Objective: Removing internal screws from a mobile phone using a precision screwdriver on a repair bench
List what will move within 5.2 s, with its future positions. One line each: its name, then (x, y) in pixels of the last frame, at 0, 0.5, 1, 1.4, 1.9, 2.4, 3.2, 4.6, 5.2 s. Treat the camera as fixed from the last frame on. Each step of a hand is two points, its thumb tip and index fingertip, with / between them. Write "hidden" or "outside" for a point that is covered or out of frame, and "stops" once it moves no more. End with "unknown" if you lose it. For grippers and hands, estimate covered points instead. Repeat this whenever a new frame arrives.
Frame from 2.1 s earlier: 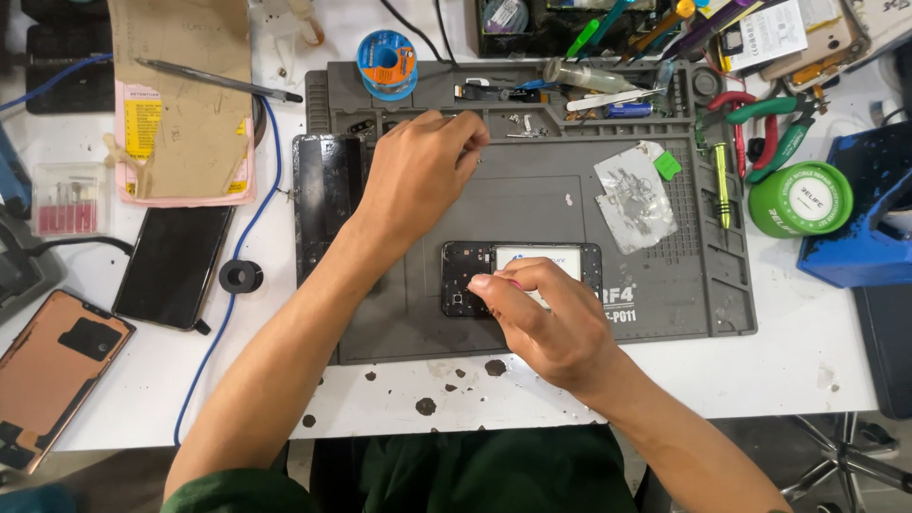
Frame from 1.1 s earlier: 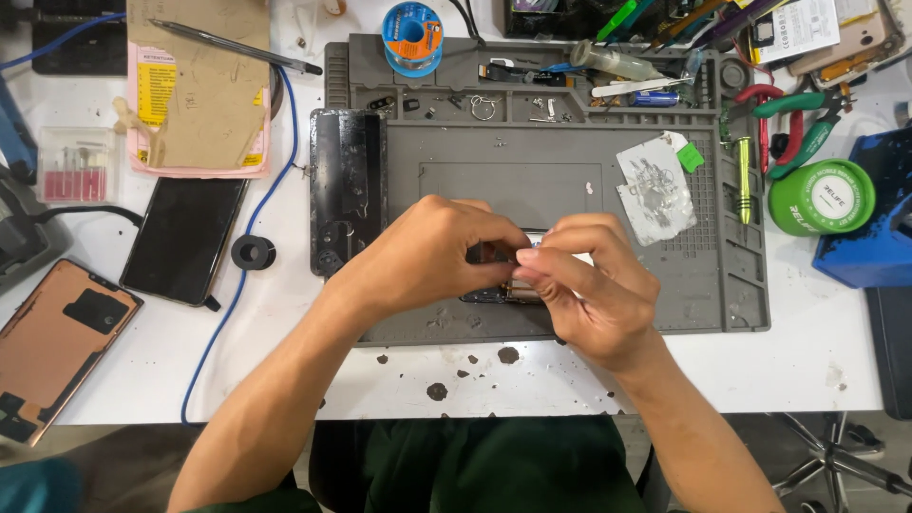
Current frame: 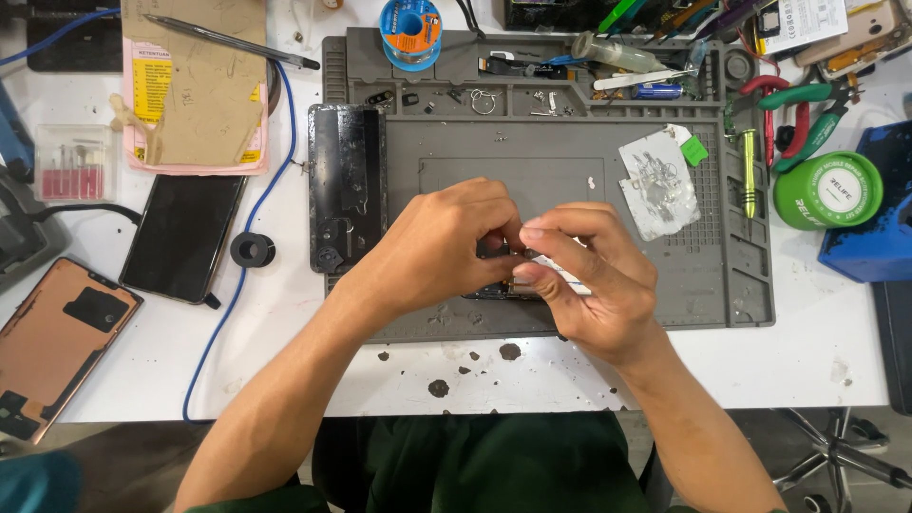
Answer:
silver precision screwdriver with red cap: (556, 269) (533, 257) (537, 251) (527, 257) (537, 257) (534, 261) (665, 205) (493, 251) (482, 252)
left hand: (527, 267)/(511, 253) (524, 269)/(514, 265) (542, 280)/(524, 256) (536, 274)/(515, 251) (521, 277)/(509, 250) (495, 274)/(489, 262) (489, 207)/(493, 207) (471, 264)/(474, 257) (458, 260)/(464, 257)
right hand: (523, 254)/(524, 228) (533, 258)/(520, 252) (538, 250)/(537, 237) (520, 261)/(522, 242) (526, 253)/(529, 234) (531, 267)/(532, 242) (658, 213)/(768, 146) (481, 259)/(491, 217) (467, 257)/(470, 224)

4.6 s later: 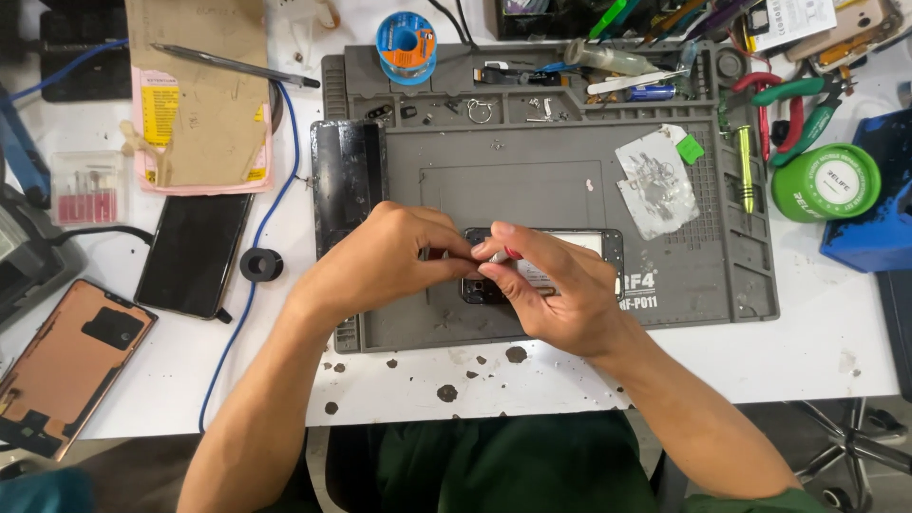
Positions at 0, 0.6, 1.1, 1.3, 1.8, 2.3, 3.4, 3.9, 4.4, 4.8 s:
left hand: (476, 269)/(479, 263) (463, 266)/(469, 263) (470, 281)/(498, 237) (471, 279)/(492, 238) (484, 299)/(489, 275) (491, 289)/(487, 270) (452, 284)/(462, 278) (460, 290)/(457, 278) (459, 292)/(443, 288) (477, 292)/(460, 278)
right hand: (486, 264)/(494, 223) (472, 262)/(474, 231) (468, 273)/(446, 271) (474, 272)/(441, 274) (490, 272)/(477, 261) (492, 268)/(482, 252) (482, 276)/(468, 268) (491, 280)/(468, 277) (487, 290)/(466, 290) (481, 283)/(466, 273)

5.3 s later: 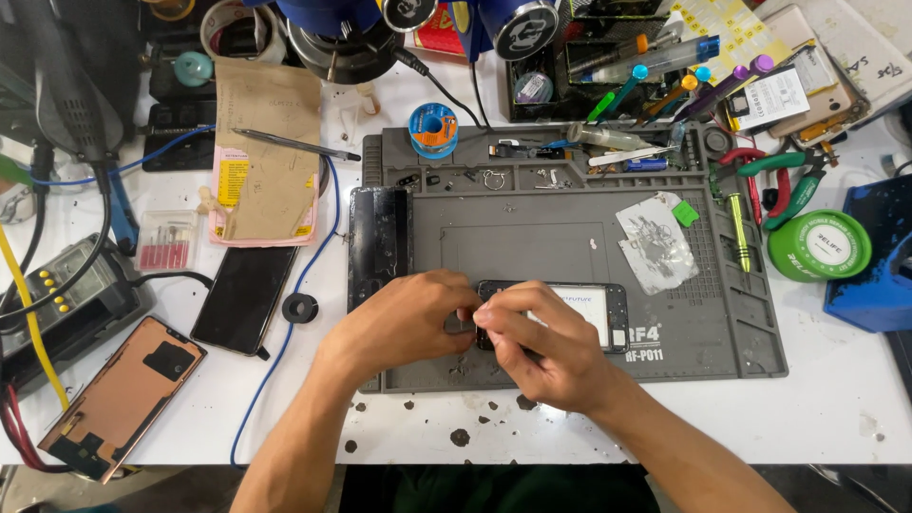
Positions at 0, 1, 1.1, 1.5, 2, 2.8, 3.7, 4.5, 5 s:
left hand: (472, 341)/(470, 324) (476, 329)/(473, 319) (476, 331)/(473, 320) (472, 309)/(475, 300) (487, 243)/(493, 227) (481, 194)/(496, 185) (678, 297)/(698, 278) (674, 355)/(667, 328) (610, 334)/(595, 311)
right hand: (494, 329)/(475, 324) (530, 306)/(535, 269) (524, 308)/(528, 272) (522, 309)/(525, 273) (488, 355)/(470, 366) (513, 347)/(475, 359) (513, 333)/(498, 320) (512, 332)/(498, 320) (555, 326)/(575, 297)

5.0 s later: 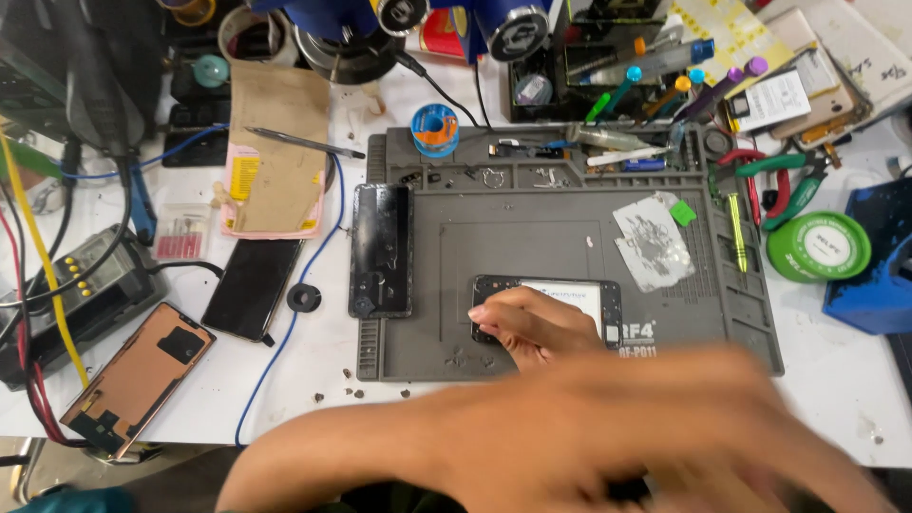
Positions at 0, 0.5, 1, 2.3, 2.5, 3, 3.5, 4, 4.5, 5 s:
silver precision screwdriver with red cap: hidden (519, 313) hidden hidden hidden (576, 339) (565, 340) (554, 345) (536, 357) hidden
left hand: (615, 339)/(600, 315) (498, 332)/(503, 314) (514, 341)/(513, 319) (494, 332)/(486, 323) (494, 332)/(484, 326) (499, 325)/(484, 330) (499, 323)/(484, 328) (485, 295)/(488, 295) (502, 210)/(507, 209) (502, 206)/(516, 197)
right hand: (554, 327)/(575, 299) (514, 316)/(511, 301) (509, 324)/(496, 318) (503, 326)/(492, 318) (503, 325)/(496, 313) (584, 342)/(612, 304) (562, 341)/(585, 317) (551, 345)/(566, 337) (533, 359)/(525, 363) (544, 362)/(523, 369)

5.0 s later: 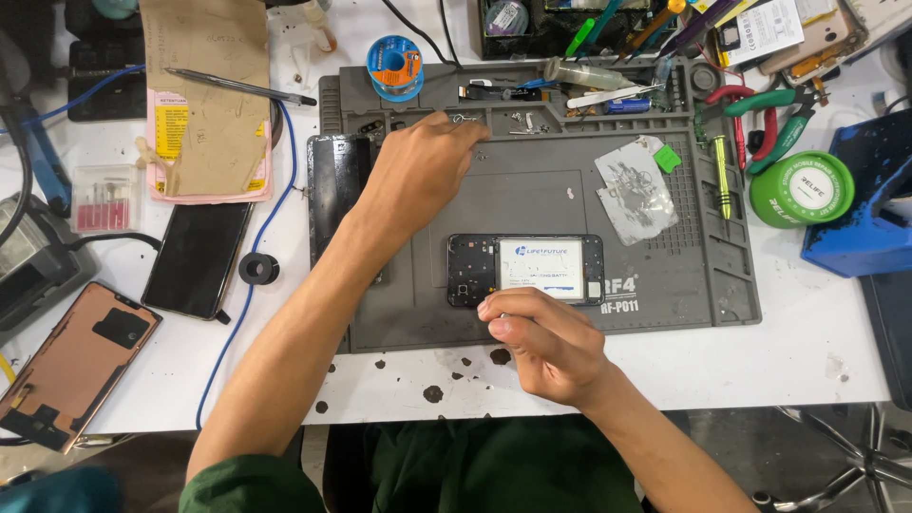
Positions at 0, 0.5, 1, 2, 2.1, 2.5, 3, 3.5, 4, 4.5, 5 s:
silver precision screwdriver with red cap: hidden hidden hidden (502, 297) (503, 295) (510, 296) (527, 287) (604, 254) (598, 252) (570, 256) (489, 290)
left hand: (462, 149)/(477, 138) (499, 310)/(514, 291) (503, 312)/(501, 306) (501, 308)/(502, 292) (496, 310)/(497, 293) (480, 303)/(478, 299) (485, 301)/(478, 298) (488, 284)/(478, 293) (457, 150)/(465, 143) (461, 215)/(468, 205) (472, 302)/(477, 292)
right hand: (510, 317)/(487, 326) (518, 296)/(506, 285) (522, 304)/(506, 289) (507, 303)/(498, 283) (511, 296)/(502, 284) (515, 299)/(509, 286) (527, 291)/(534, 263) (625, 256)/(689, 211) (615, 251)/(672, 204) (586, 260)/(631, 213) (489, 290)/(487, 259)

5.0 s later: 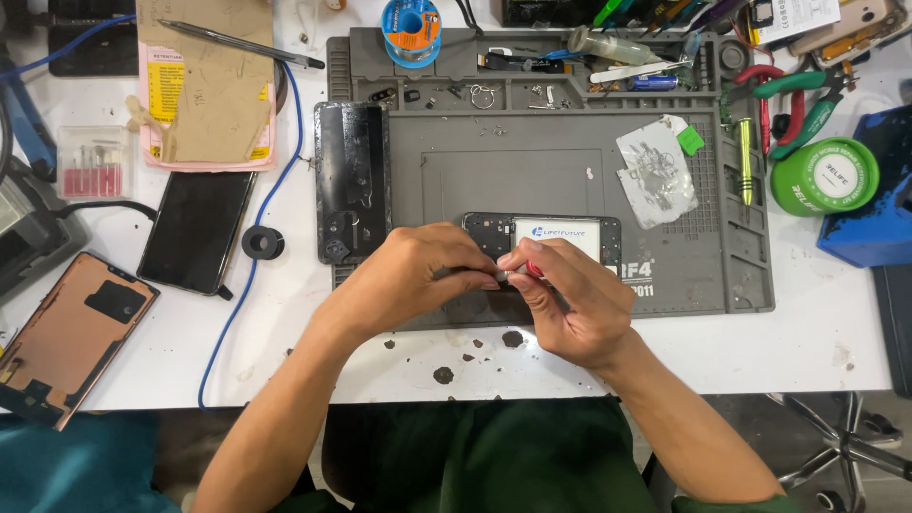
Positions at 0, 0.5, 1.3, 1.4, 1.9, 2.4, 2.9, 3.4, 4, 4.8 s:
silver precision screwdriver with red cap: (514, 272) (506, 277) hidden hidden hidden hidden hidden (513, 276) (591, 244) (595, 233)
left hand: (491, 284)/(497, 274) (488, 283)/(493, 273) (486, 298)/(478, 285) (495, 299)/(480, 281) (513, 296)/(488, 284) (501, 292)/(494, 272) (498, 294)/(483, 274) (479, 291)/(472, 281) (474, 290)/(468, 277) (475, 174)/(487, 179)
right hand: (513, 272)/(515, 240) (511, 274)/(503, 251) (502, 292)/(465, 296) (502, 293)/(478, 287) (492, 297)/(477, 290) (492, 290)/(480, 276) (498, 287)/(485, 277) (515, 279)/(512, 251) (610, 241)/(654, 191) (616, 231)/(662, 186)

